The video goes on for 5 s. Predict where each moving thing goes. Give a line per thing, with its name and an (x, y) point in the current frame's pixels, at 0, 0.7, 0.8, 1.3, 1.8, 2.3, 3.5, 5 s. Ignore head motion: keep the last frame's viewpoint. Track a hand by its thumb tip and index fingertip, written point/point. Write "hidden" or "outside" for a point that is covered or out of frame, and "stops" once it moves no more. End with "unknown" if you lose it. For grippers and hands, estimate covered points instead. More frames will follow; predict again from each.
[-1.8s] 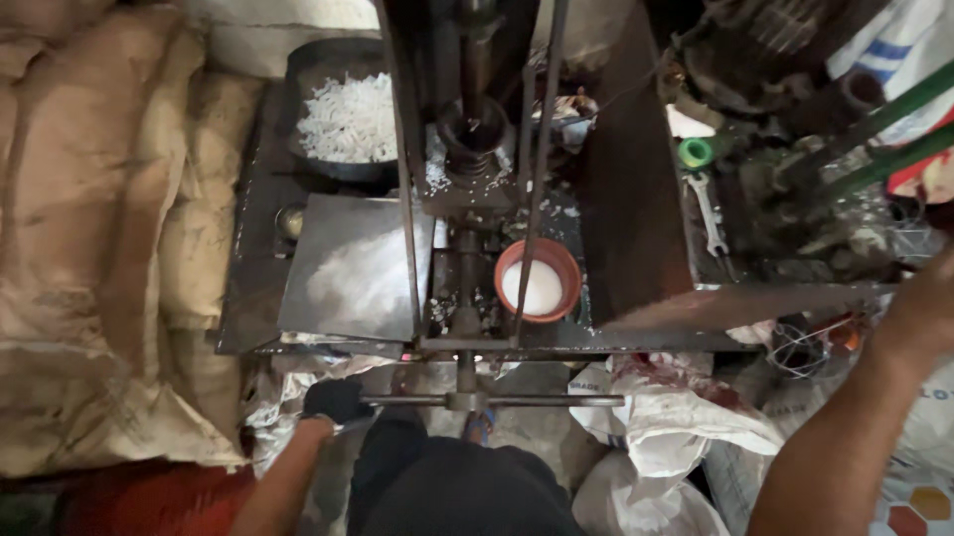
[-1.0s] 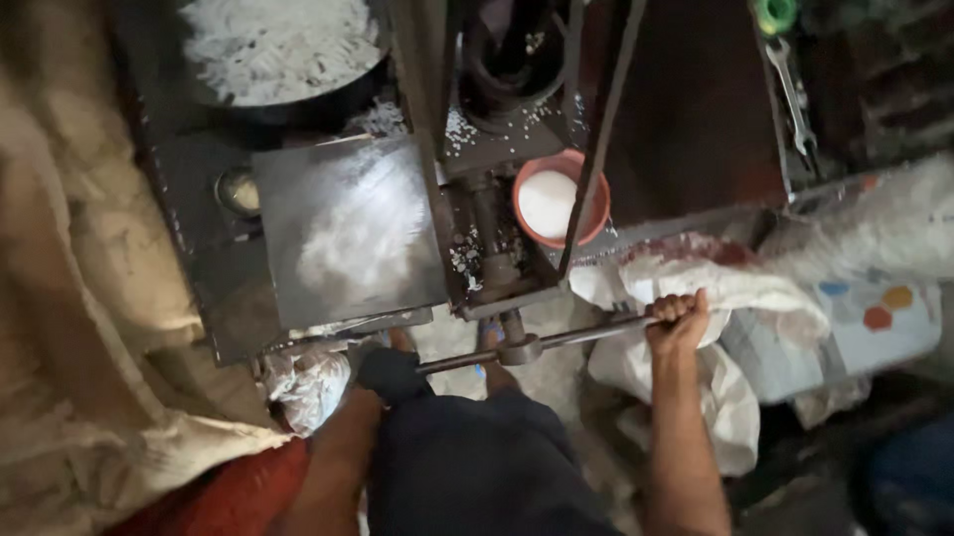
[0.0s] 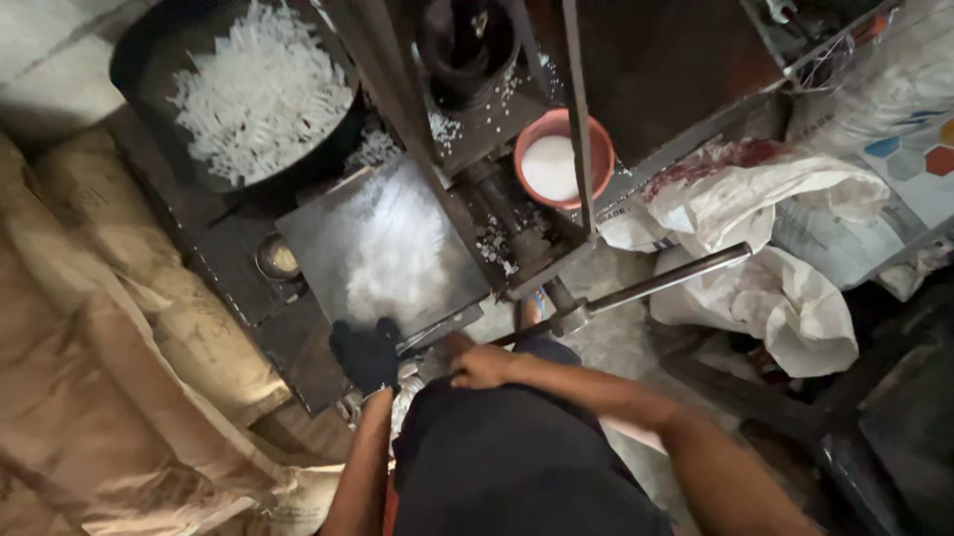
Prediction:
steel crossbar screw handle: (568, 317) (588, 303) stops
left hand: (385, 320)/(334, 321) (469, 185)/(437, 159) (466, 181)/(437, 154) (434, 207)/(412, 182) (406, 271)/(364, 256) (407, 263)/(361, 257) (368, 307)/(373, 302) (438, 177)/(430, 173)
right hand: (454, 387)/(452, 376) (510, 143)/(499, 139) (510, 148)/(499, 143) (499, 149)/(496, 143) (491, 145)/(494, 138) (571, 124)/(562, 127) (409, 305)/(422, 243) (529, 210)/(534, 204)

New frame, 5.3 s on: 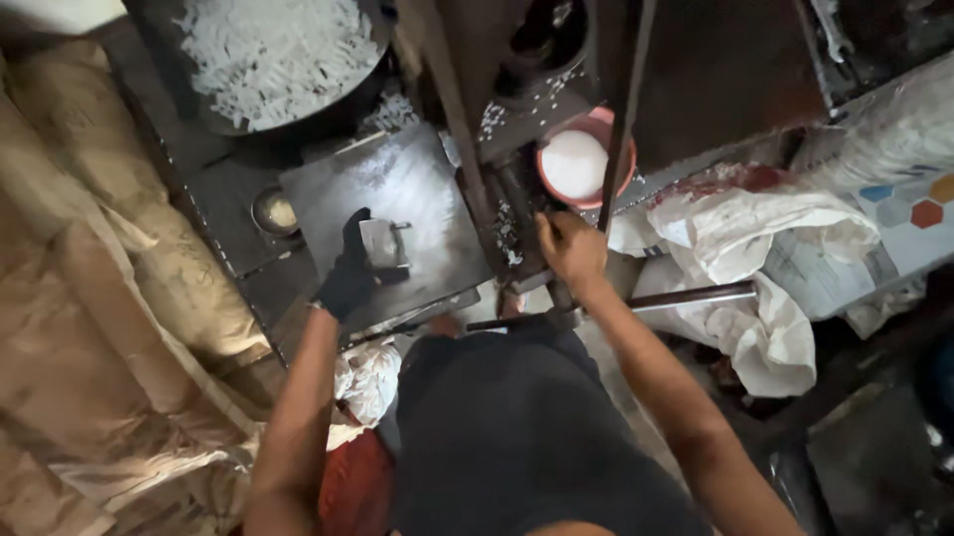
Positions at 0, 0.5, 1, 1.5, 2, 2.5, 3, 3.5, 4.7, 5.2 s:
steel mould block with pins: (380, 243) (408, 268) (413, 231) (433, 225) (377, 254) (382, 260) (381, 260) (377, 250) stops
left hand: (403, 272)/(365, 213) (387, 242)/(403, 236) (436, 270)/(398, 186) (442, 247)/(430, 199) (371, 240)/(357, 209) (362, 234)/(355, 226) (345, 232)/(348, 222) (419, 361)/(416, 346) (441, 282)/(432, 271) (464, 169)/(453, 161)
right hand: (540, 219)/(548, 217) (539, 218)/(547, 221) (535, 223)/(543, 226) (538, 224)/(544, 221) (462, 288)/(461, 279) (404, 265)/(402, 268) (435, 285)/(432, 290) (413, 241)/(412, 251) (494, 251)/(497, 250) (535, 224)/(546, 234)

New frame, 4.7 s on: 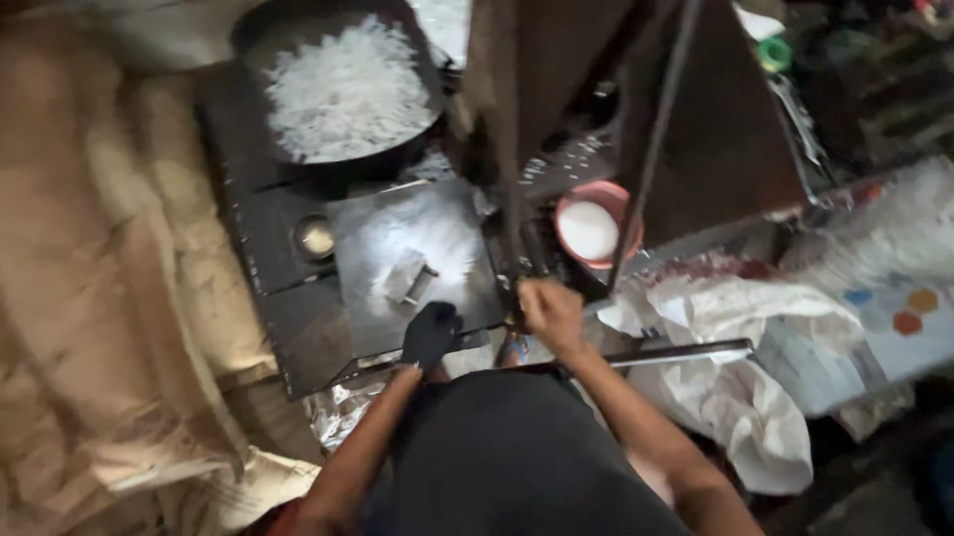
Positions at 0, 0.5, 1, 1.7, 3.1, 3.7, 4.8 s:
flat steel mould plate: hidden hidden (450, 291) (420, 282) hidden hidden hidden
left hand: (459, 317)/(451, 307) (491, 217)/(482, 209) (454, 315)/(437, 298) (422, 300)/(386, 269) (496, 197)/(483, 170) (421, 291)/(425, 290) (483, 417)/(484, 406)
right hand: (519, 286)/(521, 286) (557, 267)/(565, 278) (483, 321)/(483, 298) (439, 301)/(439, 285) (548, 265)/(553, 268) (605, 347)/(613, 338) (711, 289)/(689, 296)

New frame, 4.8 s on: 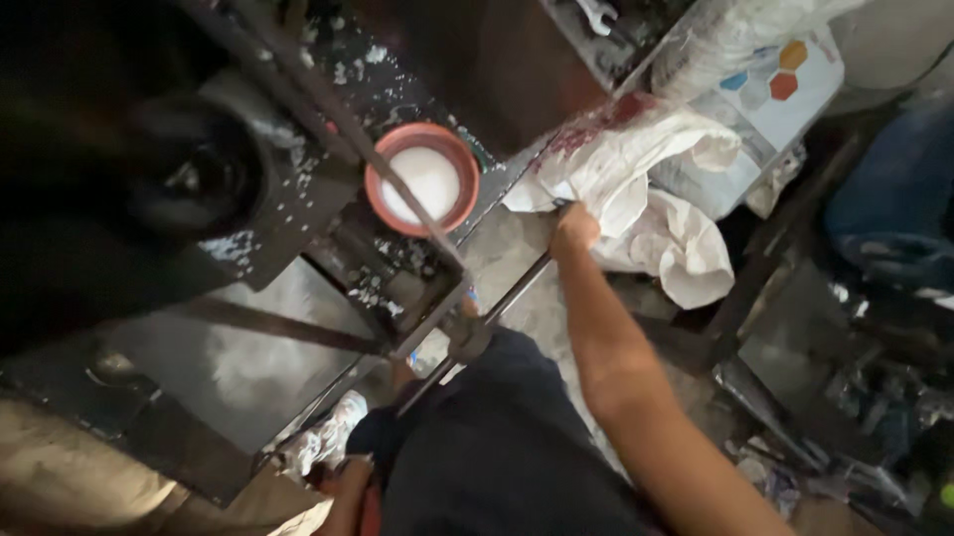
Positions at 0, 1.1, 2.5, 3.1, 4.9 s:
left hand: (414, 416)/(414, 402) (348, 285)/(366, 278) (351, 284)/(371, 300) (349, 290)/(370, 299) (358, 280)/(374, 286)
right hand: (582, 191)/(566, 206) outside outside outside outside

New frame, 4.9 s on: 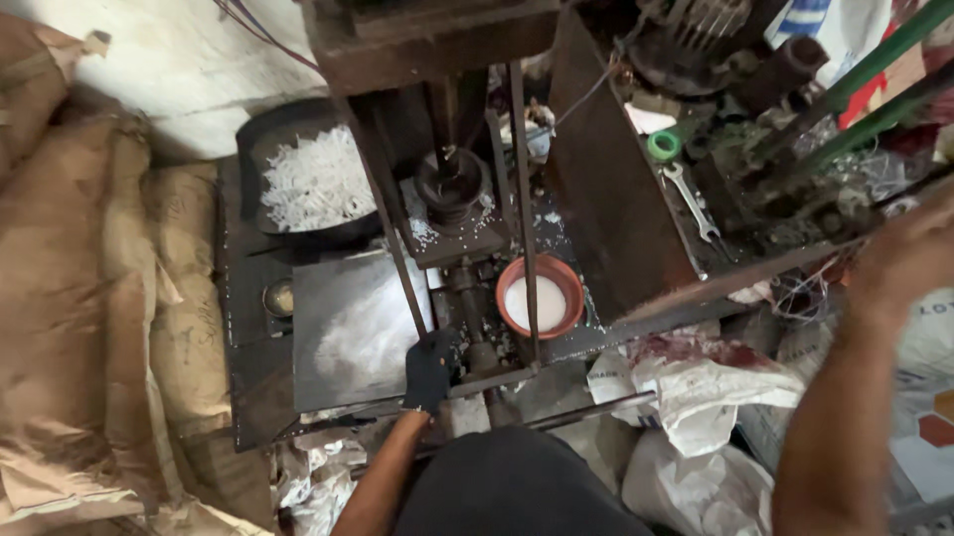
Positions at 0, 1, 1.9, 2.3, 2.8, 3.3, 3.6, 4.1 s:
handful of white plastic granules: hidden hidden (563, 279) (532, 171) hidden hidden hidden hidden
right hand: (941, 190)/(934, 177) (519, 308)/(523, 310) (566, 258)/(567, 271) (546, 136)/(535, 158) (526, 113)/(505, 125) (513, 88)/(502, 118) (603, 166)/(581, 200) (558, 279)/(552, 263)

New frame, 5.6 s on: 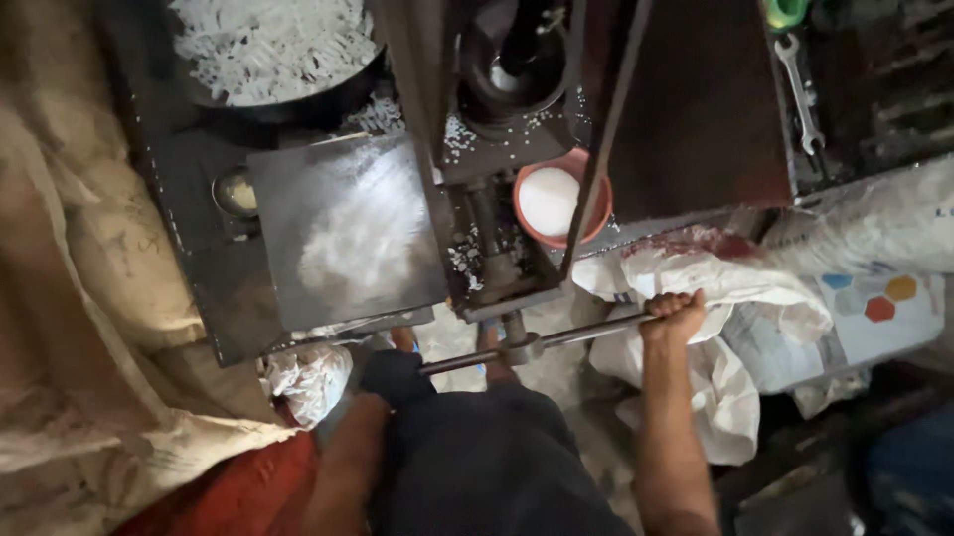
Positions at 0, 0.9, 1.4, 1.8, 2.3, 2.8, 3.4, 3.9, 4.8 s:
steel mould block with pins: hidden hidden hidden hidden (394, 221) (352, 253) (349, 252) (344, 255) (347, 264)
flat steel mould plate: hidden hidden hidden hidden hidden (366, 266) (366, 264) (365, 268) (387, 299)
left hand: (429, 378)/(414, 376) (354, 306)/(368, 302) (417, 246)/(410, 223) (442, 195)/(424, 171) (400, 237)/(368, 207) (356, 276)/(320, 249) (361, 277)/(325, 247) (335, 271)/(322, 258) (382, 339)/(367, 304)
right hand: (705, 285)/(686, 301) (378, 368)/(392, 349) (503, 193)/(505, 189) (502, 174)/(495, 172) (502, 179)/(503, 179) (479, 171)/(481, 163) (533, 189)/(532, 182) (506, 241)/(503, 253) (371, 324)/(395, 262)

